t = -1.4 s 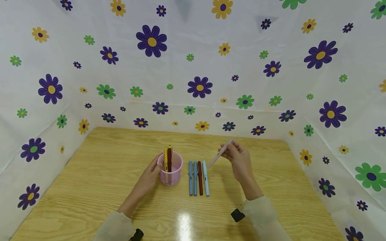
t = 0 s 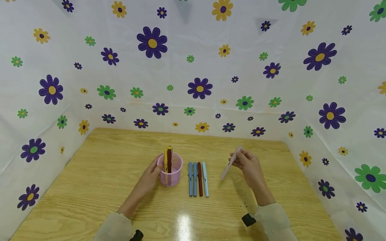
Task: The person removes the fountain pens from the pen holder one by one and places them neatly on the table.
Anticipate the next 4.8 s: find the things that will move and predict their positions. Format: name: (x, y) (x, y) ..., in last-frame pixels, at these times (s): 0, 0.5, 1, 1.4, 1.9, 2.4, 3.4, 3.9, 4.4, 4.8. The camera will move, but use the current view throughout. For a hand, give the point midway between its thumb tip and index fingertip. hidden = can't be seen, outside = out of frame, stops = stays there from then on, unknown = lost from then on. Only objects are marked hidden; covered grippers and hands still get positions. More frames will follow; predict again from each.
pale pink fountain pen: (231, 163) (228, 167) (225, 172) (222, 174) (218, 177) (215, 178) (212, 179) stops
right hand: (235, 151) (232, 154) (228, 157) (225, 159) (221, 161) (218, 163) (213, 166) stops

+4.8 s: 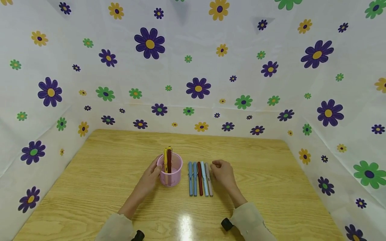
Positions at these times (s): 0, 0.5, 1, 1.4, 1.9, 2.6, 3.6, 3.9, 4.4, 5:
dark red fountain pen: (169, 164) (169, 164) (169, 164) (169, 164) (169, 164) (169, 164) (175, 161) (177, 160) (180, 159) (186, 156)
right hand: (212, 163) (207, 158) (199, 155) (190, 153) (180, 152) (172, 153) (177, 152) (180, 150) (186, 147) (195, 144)

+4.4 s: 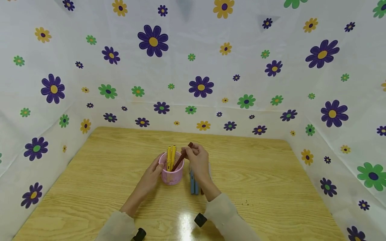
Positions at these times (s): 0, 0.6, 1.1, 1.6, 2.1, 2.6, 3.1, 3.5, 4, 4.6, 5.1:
dark red fountain pen: (182, 157) (188, 155) (203, 150) (216, 153) (226, 157) (232, 160) (234, 163) (234, 166) (230, 170) (225, 174) (220, 177)
right hand: (188, 146) (198, 143) (213, 140) (223, 143) (233, 146) (239, 148) (240, 151) (239, 152) (233, 155) (227, 160) (222, 161)

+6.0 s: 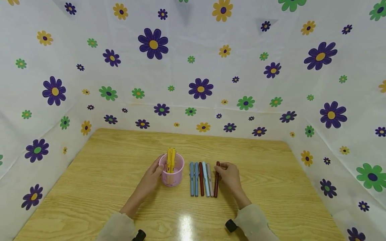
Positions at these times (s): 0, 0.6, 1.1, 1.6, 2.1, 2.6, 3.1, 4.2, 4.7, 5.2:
yellow fountain pen: (173, 162) (173, 162) (173, 162) (173, 162) (173, 162) (173, 162) (173, 162) (181, 157) (188, 153) (196, 149)
right hand: (217, 165) (216, 166) (217, 164) (212, 159) (195, 153) (184, 152) (177, 151) (189, 146) (199, 143) (207, 142)

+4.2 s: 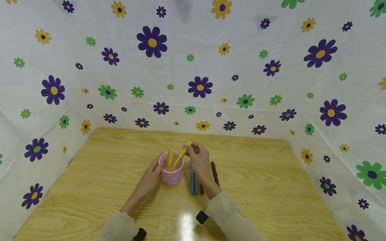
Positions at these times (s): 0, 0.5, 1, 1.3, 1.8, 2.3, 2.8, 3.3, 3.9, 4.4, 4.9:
yellow fountain pen: (181, 156) (188, 152) (196, 148) (203, 147) (214, 150) (222, 152) (231, 155) (234, 161) (232, 169) (229, 175) (226, 177)
right hand: (188, 145) (199, 142) (207, 140) (213, 140) (223, 142) (230, 143) (239, 145) (241, 149) (235, 155) (231, 160) (228, 161)

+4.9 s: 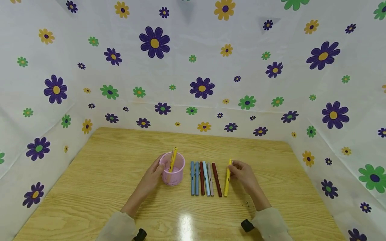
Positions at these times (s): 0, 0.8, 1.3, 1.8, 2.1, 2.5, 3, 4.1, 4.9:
right hand: (229, 163) (225, 164) (223, 165) (224, 165) (224, 161) (220, 156) (206, 152) (179, 150) (175, 153)

